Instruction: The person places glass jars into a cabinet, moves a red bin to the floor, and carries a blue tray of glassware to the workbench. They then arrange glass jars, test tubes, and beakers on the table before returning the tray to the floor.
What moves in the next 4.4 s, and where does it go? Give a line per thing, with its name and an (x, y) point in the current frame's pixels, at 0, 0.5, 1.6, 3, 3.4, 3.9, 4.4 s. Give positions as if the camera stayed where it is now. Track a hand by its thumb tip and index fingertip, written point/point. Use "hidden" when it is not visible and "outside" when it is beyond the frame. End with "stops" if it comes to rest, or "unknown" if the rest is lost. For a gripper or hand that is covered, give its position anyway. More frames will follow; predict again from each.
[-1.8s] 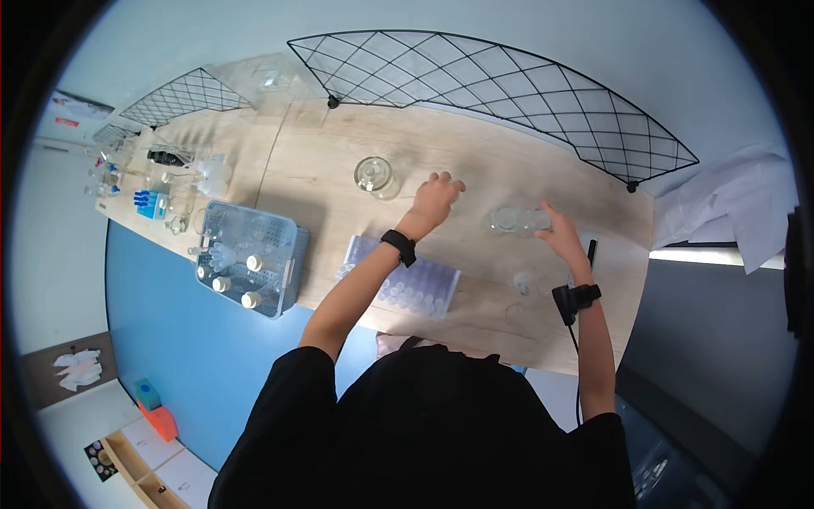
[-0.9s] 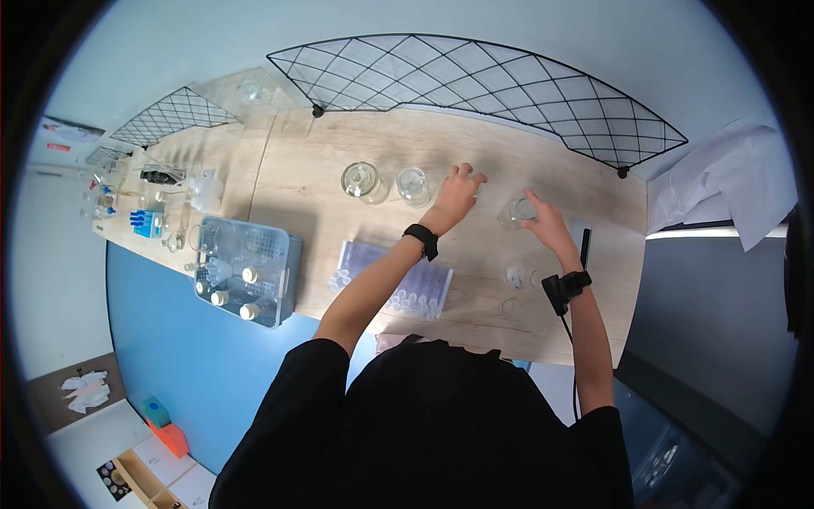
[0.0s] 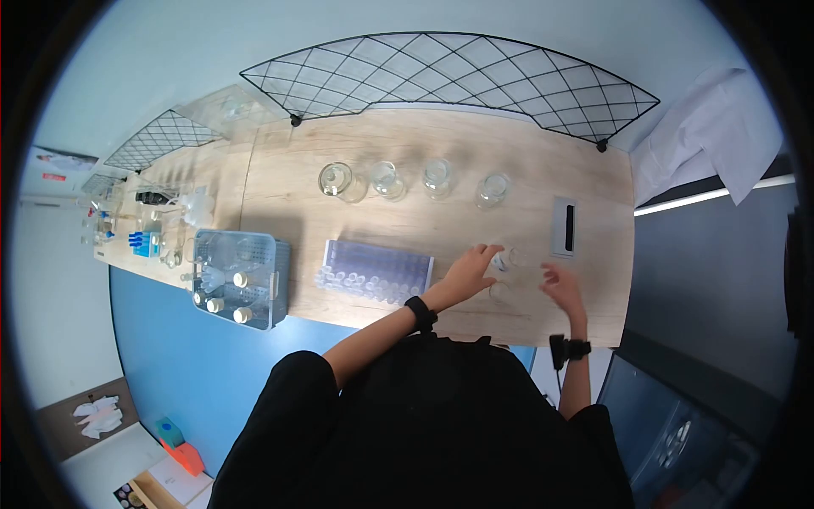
labelled glass flask: (504, 260) (506, 256) (478, 262) (540, 210) stops
glass measuring cylinder: (502, 294) (508, 298) (521, 267) (541, 277) (543, 257) stops
left hand: (493, 281)/(502, 252) (509, 269)/(516, 246) (482, 277)/(478, 254) (523, 248)/(517, 222) (483, 291)/(478, 281) (442, 322)/(437, 307) (303, 373)/(303, 363)
right hand: (540, 286)/(543, 260) (503, 307)/(508, 288) (517, 275)/(521, 262) (535, 284)/(540, 271) (537, 265)/(538, 250) (528, 297)/(536, 270) (421, 300)/(433, 287)

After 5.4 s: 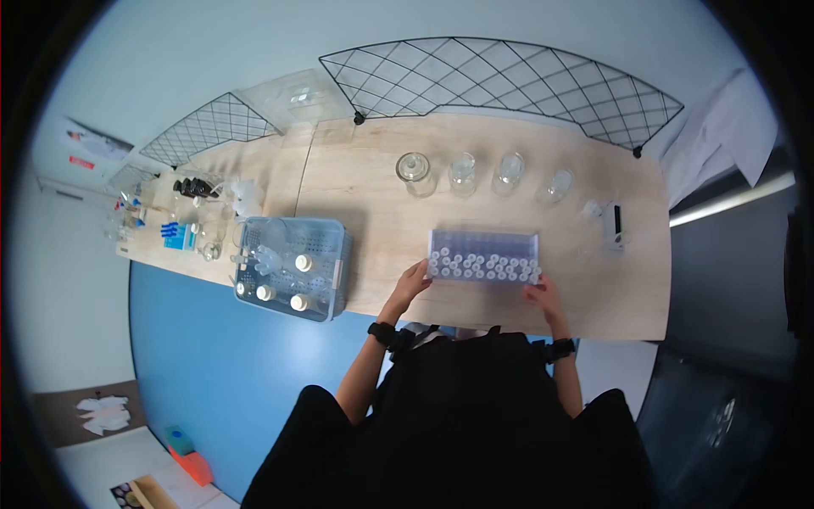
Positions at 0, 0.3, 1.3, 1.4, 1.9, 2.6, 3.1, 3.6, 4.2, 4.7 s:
left hand: (424, 261)/(428, 261) (426, 247)/(428, 239) (461, 277)/(464, 254) (461, 275)/(463, 252) (452, 269)/(447, 241) (442, 268)/(437, 244) unknown
right hand: (525, 286)/(529, 274) (537, 286)/(539, 271) (494, 265)/(485, 253) (492, 267)/(481, 254) (498, 262)/(483, 249) (513, 262)/(499, 248) (518, 262)/(502, 246) (524, 267)/(509, 255) (535, 270)/(520, 255) (536, 268)/(519, 249)

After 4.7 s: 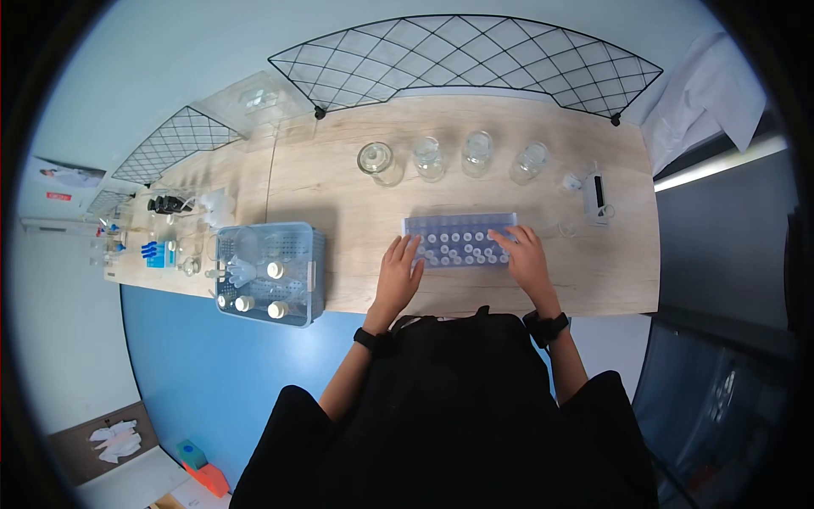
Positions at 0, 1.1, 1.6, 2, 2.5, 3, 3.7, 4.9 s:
right hand: (513, 251)/(494, 233) (511, 253)/(508, 241) (504, 244)/(507, 232) (499, 239)/(502, 231) (516, 238)/(518, 225) (515, 237)/(517, 230) (524, 233)/(523, 228) (442, 260)/(431, 253)

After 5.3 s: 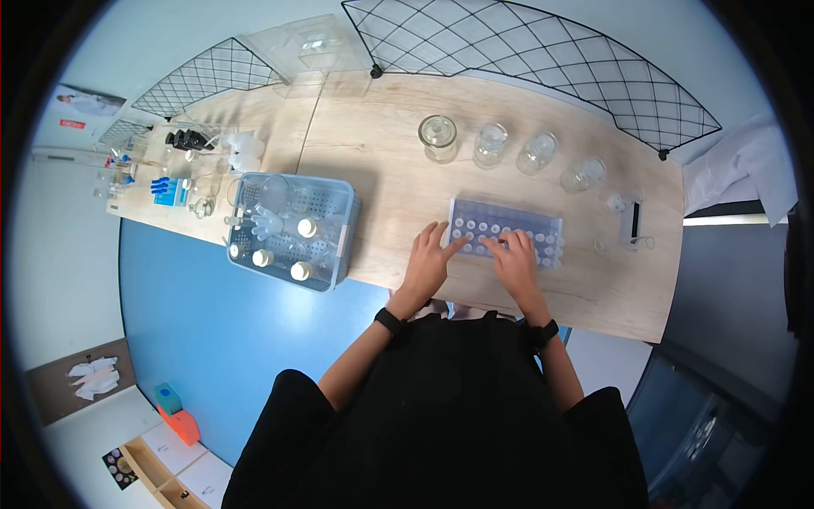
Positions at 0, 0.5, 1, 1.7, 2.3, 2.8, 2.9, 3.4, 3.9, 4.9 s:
left hand: (438, 254)/(465, 237) (449, 253)/(468, 239) (441, 252)/(466, 234) (449, 255)/(474, 238) (447, 254)/(473, 237) (469, 257)/(497, 241) (470, 257)/(497, 242) (464, 252)/(491, 238) (462, 249)/(489, 234) (430, 263)/(454, 245)
right hand: (495, 253)/(485, 240) (494, 252)/(487, 240) (511, 257)/(502, 244) (518, 257)/(511, 244) (533, 262)/(524, 247) (542, 265)/(534, 247) (543, 265)/(535, 247) (552, 269)/(543, 252) (563, 272)/(557, 252) (547, 276)/(541, 263)

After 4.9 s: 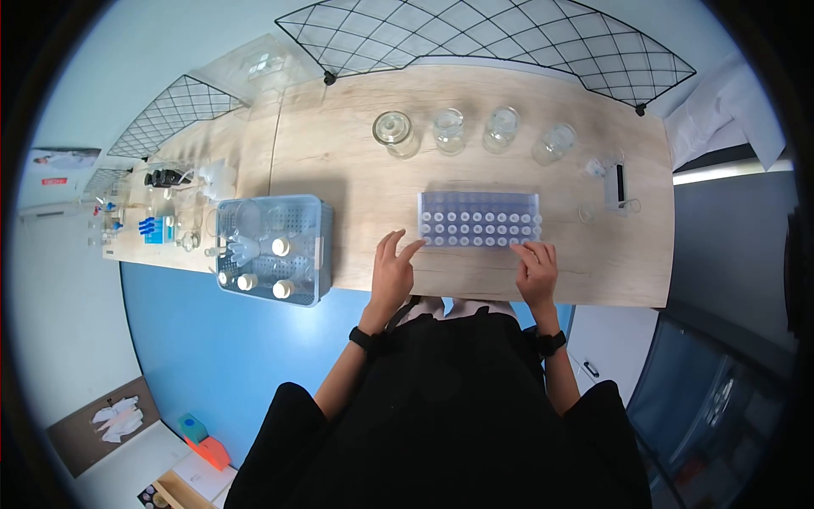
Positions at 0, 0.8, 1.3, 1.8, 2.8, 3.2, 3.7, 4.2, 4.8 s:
labelled white-capped bottle: (289, 247) (289, 247) (289, 247) (287, 245) (326, 171) (339, 145) (352, 157) stops
white-capped clear bottle: (256, 279) (256, 279) (256, 279) (253, 278) (245, 208) (317, 187) (345, 204) stops
left hand: (402, 263)/(423, 241) (339, 292)/(343, 274) (235, 294)/(223, 278) (256, 287)/(246, 273) (246, 214)/(232, 198) (321, 189)/(309, 173) (350, 208)/(341, 190) (350, 214)/(338, 186) (266, 278)/(256, 265)
right hand: (526, 258)/(517, 245) (479, 237)/(462, 232) (304, 259)/(297, 237) (282, 251)/(288, 235) (313, 171)/(326, 150) (327, 148)/(332, 130) (344, 160)/(342, 144) (344, 161)/(337, 131) (296, 289)/(282, 276)

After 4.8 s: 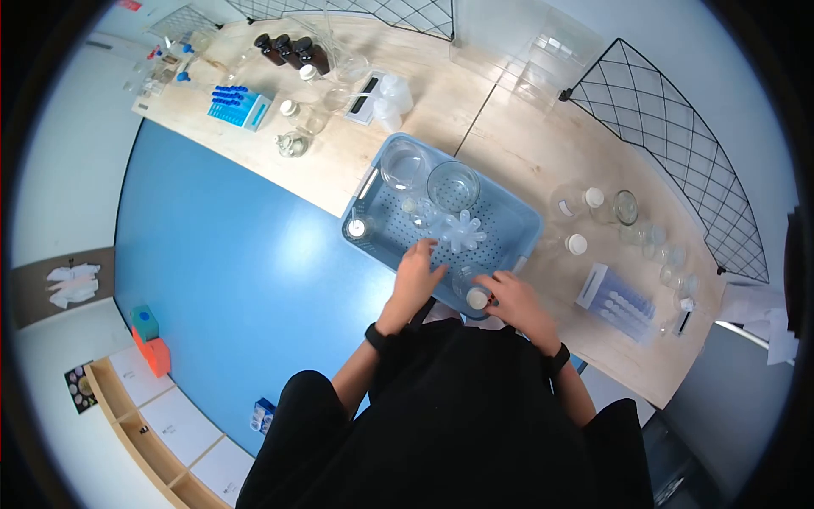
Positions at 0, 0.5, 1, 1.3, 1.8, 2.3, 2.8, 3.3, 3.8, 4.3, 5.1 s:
white-capped clear bottle: (472, 290) (481, 289) (586, 319) (607, 352) (593, 345) (580, 331) (607, 364) (652, 377) (663, 365) stops
beaker of plastic pipettes: (460, 232) (460, 233) (504, 272) (561, 317) (553, 308) (551, 300) (551, 289) (555, 286) (552, 283) (554, 282) (567, 287)
left hand: (447, 269)/(437, 246) (464, 242)/(459, 229) (493, 281)/(489, 256) (540, 317)/(544, 297) (536, 306)/(549, 295) (537, 296)/(548, 288) (538, 292)/(547, 282) (542, 295)/(550, 278) (540, 295)/(552, 274) (546, 293)/(554, 272) (509, 296)/(517, 272)
right hand: (487, 302)/(479, 282) (485, 306)/(488, 287) (583, 341)/(601, 321) (602, 366)/(619, 353) (587, 357)/(602, 345) (571, 344)/(585, 329) (600, 369)/(612, 362) (652, 374)/(656, 377) (664, 360)/(666, 364) (664, 359)/(666, 361) (627, 340)/(628, 335)

